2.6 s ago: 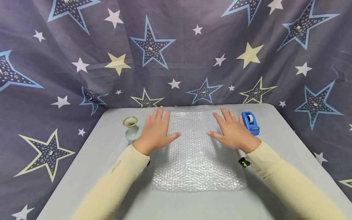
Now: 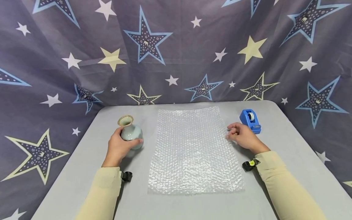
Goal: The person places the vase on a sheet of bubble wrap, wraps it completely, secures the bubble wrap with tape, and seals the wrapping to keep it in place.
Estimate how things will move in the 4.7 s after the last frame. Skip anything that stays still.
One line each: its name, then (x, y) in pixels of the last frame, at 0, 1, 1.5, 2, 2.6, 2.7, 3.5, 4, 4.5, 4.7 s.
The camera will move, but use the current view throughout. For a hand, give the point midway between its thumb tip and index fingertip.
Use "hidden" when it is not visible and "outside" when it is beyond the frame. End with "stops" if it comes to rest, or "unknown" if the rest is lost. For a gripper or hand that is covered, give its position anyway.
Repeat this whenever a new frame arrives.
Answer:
pale green ceramic vase: (130, 131) (154, 125) (168, 132) (183, 142) (193, 152) (195, 153) (207, 167) (209, 172) stops
left hand: (129, 132) (152, 129) (162, 135) (175, 143) (184, 152) (185, 153) (195, 167) (197, 172) stops

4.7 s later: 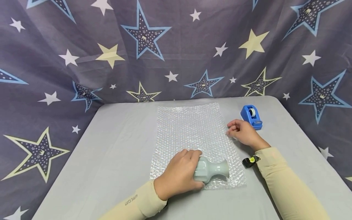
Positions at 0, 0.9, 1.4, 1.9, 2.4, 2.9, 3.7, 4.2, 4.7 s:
pale green ceramic vase: (209, 170) (209, 171) (210, 168) (210, 166) (210, 166) (210, 165) (207, 165) (204, 163) (204, 162)
left hand: (197, 168) (197, 175) (199, 173) (198, 173) (198, 168) (195, 170) (194, 166) (193, 160) (193, 158)

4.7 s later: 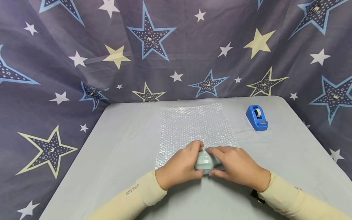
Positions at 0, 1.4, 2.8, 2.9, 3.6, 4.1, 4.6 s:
left hand: (197, 158) (194, 167) (196, 158) (196, 158) (196, 157) (197, 154) (197, 153)
right hand: (203, 161) (202, 157) (202, 154) (202, 154) (201, 153) (202, 150) (201, 149)

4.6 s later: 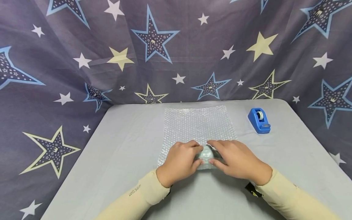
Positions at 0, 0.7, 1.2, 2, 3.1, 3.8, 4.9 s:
pale green ceramic vase: (207, 157) (207, 156) (206, 156) (205, 154) (205, 153) (206, 152) (206, 150)
right hand: (204, 151) (208, 163) (206, 162) (205, 160) (206, 159) (206, 157) (206, 156)

